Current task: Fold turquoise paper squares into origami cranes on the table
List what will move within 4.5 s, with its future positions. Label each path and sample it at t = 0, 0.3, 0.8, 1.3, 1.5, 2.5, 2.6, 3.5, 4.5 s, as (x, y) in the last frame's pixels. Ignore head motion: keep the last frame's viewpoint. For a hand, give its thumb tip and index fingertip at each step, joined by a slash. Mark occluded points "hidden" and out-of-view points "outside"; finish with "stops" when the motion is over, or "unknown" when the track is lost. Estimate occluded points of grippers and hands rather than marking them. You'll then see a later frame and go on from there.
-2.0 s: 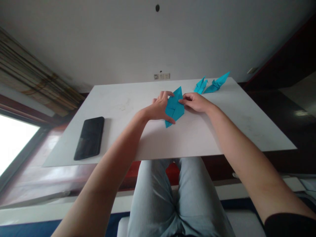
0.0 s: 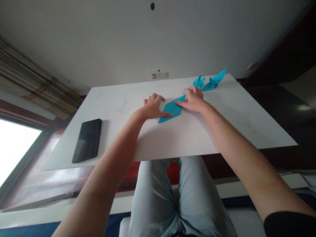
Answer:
partly folded turquoise paper: (172, 109) (172, 110) (173, 101) (170, 101) (170, 103) (171, 107) stops
left hand: (171, 117)/(165, 102) (170, 119)/(166, 106) (170, 110)/(166, 102) (159, 102)/(163, 98) (167, 110)/(167, 104) (165, 105)/(165, 105) (165, 104)/(164, 106) (164, 108)/(172, 103) (168, 111)/(169, 106)
right hand: (173, 103)/(182, 91) (176, 101)/(181, 96) (175, 87)/(180, 83) (173, 94)/(176, 87) (171, 105)/(174, 102) (174, 118)/(169, 106) unknown

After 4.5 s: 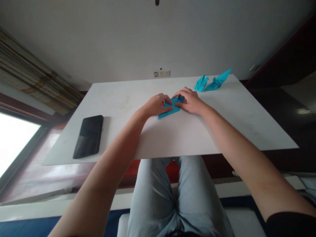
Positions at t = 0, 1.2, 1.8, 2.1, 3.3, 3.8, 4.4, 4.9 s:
partly folded turquoise paper: (171, 107) (174, 106) (173, 107) (173, 107) (174, 109) (176, 108) (177, 102) (177, 103)
left hand: (171, 110)/(171, 105) (170, 106)/(173, 101) (170, 106)/(169, 104) (170, 107)/(169, 104) (171, 114)/(166, 105) (170, 114)/(167, 107) (171, 106)/(168, 104) (165, 105)/(171, 103)
right hand: (174, 104)/(172, 99) (175, 107)/(172, 99) (174, 106)/(174, 105) (174, 107)/(173, 103) (176, 111)/(177, 104) (177, 113)/(180, 109) (176, 108)/(180, 105) (176, 104)/(178, 102)

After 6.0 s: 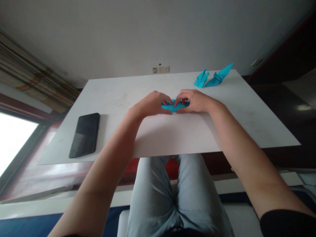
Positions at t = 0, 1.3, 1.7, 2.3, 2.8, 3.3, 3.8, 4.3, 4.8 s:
left hand: (170, 113)/(172, 108) (170, 105)/(171, 103) (169, 104)/(172, 102) (170, 104)/(171, 104) (171, 105)/(172, 100) (170, 104)/(172, 101) (171, 104)/(172, 101) (170, 103)/(172, 101) (171, 104)/(174, 103)
right hand: (176, 113)/(175, 107) (172, 107)/(174, 105) (173, 107)/(173, 98) (173, 107)/(174, 104) (173, 108)/(175, 101) (176, 106)/(178, 101) (177, 108)/(180, 101) (176, 101)/(178, 103) (178, 106)/(177, 103)

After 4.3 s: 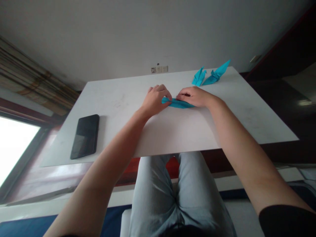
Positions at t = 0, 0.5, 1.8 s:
left hand: (168, 102)/(171, 100) (169, 103)/(172, 102) (170, 105)/(157, 94)

